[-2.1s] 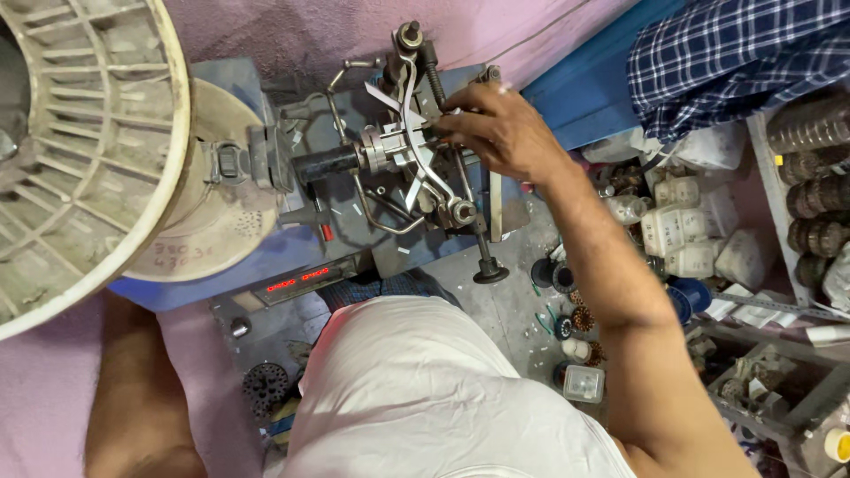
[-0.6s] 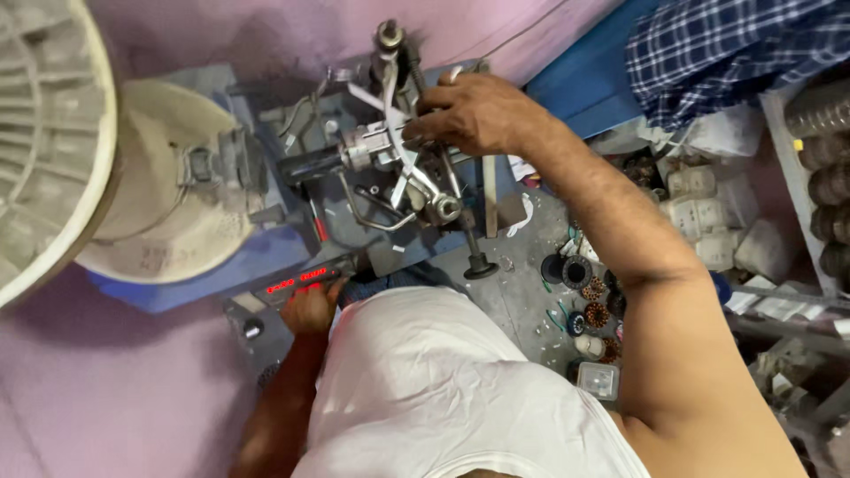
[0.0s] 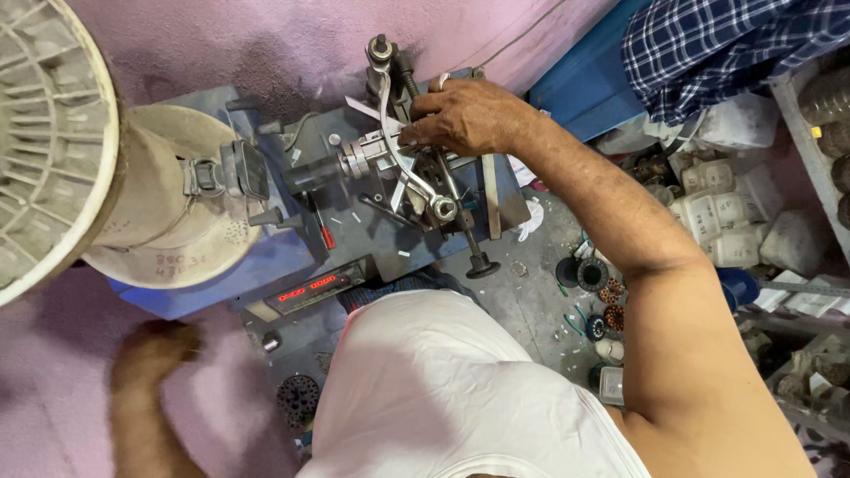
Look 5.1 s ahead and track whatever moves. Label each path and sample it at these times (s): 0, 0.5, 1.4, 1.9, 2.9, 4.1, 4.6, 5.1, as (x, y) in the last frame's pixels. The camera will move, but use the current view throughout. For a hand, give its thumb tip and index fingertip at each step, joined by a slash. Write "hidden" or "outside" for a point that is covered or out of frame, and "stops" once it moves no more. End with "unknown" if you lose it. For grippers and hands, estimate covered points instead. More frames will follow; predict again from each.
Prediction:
left hand: (203, 323)/(196, 339) (76, 279)/(70, 274) (69, 279)/(70, 285) (72, 278)/(74, 283) (71, 279)/(76, 278) stops

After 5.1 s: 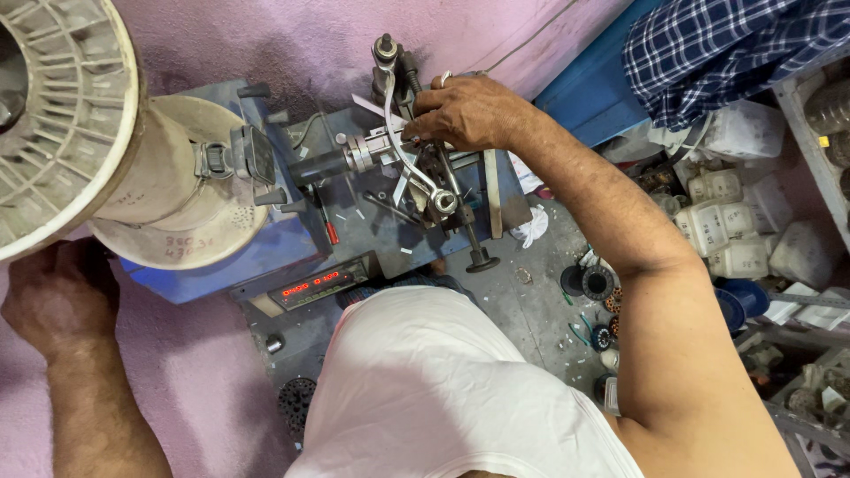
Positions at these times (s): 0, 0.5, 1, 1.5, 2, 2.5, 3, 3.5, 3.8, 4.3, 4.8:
left hand: (85, 264)/(90, 261) (85, 263)/(89, 261) (87, 263)/(88, 253) (85, 261)/(84, 248) (86, 263)/(91, 257) (87, 260)/(86, 244) stops

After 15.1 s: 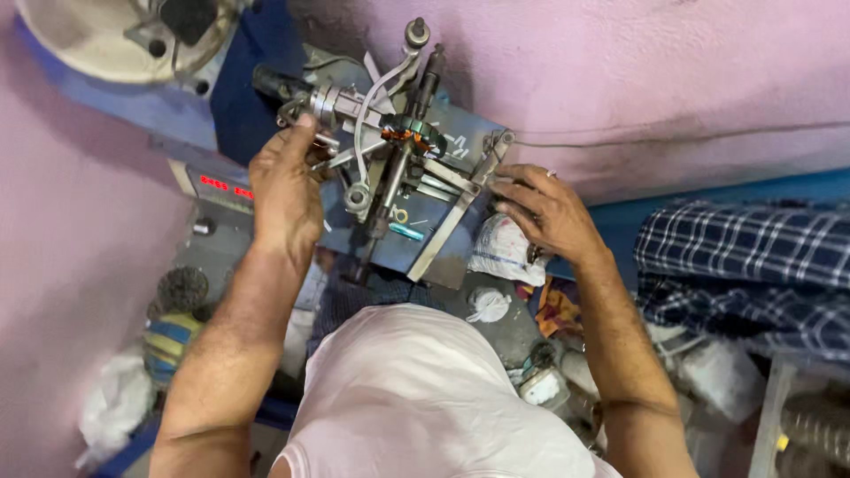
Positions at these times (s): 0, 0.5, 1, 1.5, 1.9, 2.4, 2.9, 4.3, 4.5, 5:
copper-wound stator on a steel spindle: (413, 133) (413, 133) (413, 133) (417, 134) (425, 138) (428, 135) (426, 136) (466, 147) (459, 148) (449, 146)
bent metal winding arm: (295, 122) (286, 157) (300, 142) stops
flat metal lever bar: (449, 223) (449, 223) (449, 223) (461, 207) (472, 197) (483, 185) (483, 200) (518, 226) (520, 251) (520, 251)
left hand: (306, 127)/(313, 134) (307, 174)/(311, 175) (351, 159)/(308, 148) (458, 142)/(383, 112) (459, 149)/(394, 110) (464, 147)/(399, 111) (467, 150)/(394, 115) (490, 170)/(460, 134) (475, 169)/(469, 138) (471, 170)/(477, 147)
right hand: (499, 211)/(492, 186) (485, 183)/(472, 165) (460, 217)/(446, 214) (441, 261)/(422, 259) (437, 276)/(409, 274) (463, 276)/(422, 274) (424, 181)/(412, 150) (510, 247)/(490, 252) (530, 201)/(509, 207) (444, 108)/(415, 142)

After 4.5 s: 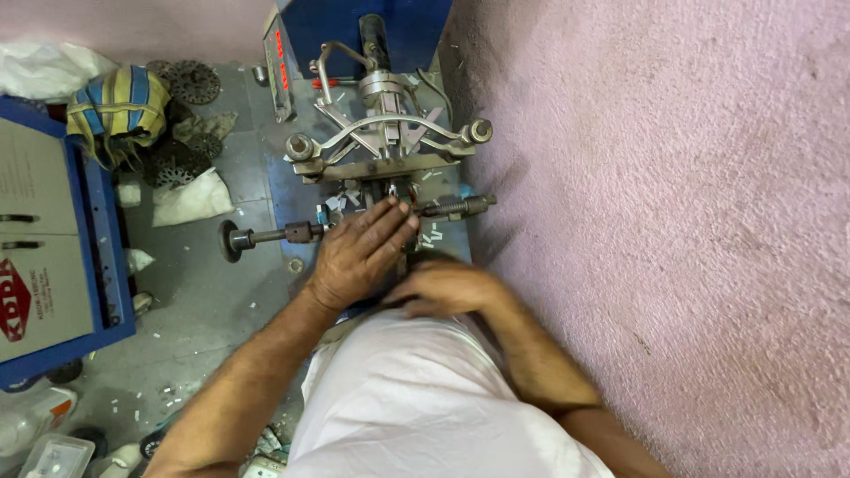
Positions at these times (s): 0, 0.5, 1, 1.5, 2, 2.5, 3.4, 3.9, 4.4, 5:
left hand: (397, 245)/(415, 218) (398, 244)/(417, 234) (399, 247)/(418, 234) (411, 256)/(393, 216) (410, 252)/(386, 219) (391, 259)/(401, 240) (393, 226)/(390, 212) (374, 225)/(385, 213) (346, 188)/(352, 175) (395, 225)/(386, 208)
right hand: (405, 319)/(392, 304) (429, 182)/(384, 171) (434, 226)/(433, 212) (423, 221)/(426, 209) (439, 221)/(427, 212) (447, 205)/(430, 204) (427, 217)/(424, 203) (426, 214)/(427, 205) (392, 197)/(391, 172) (388, 154)/(392, 153)

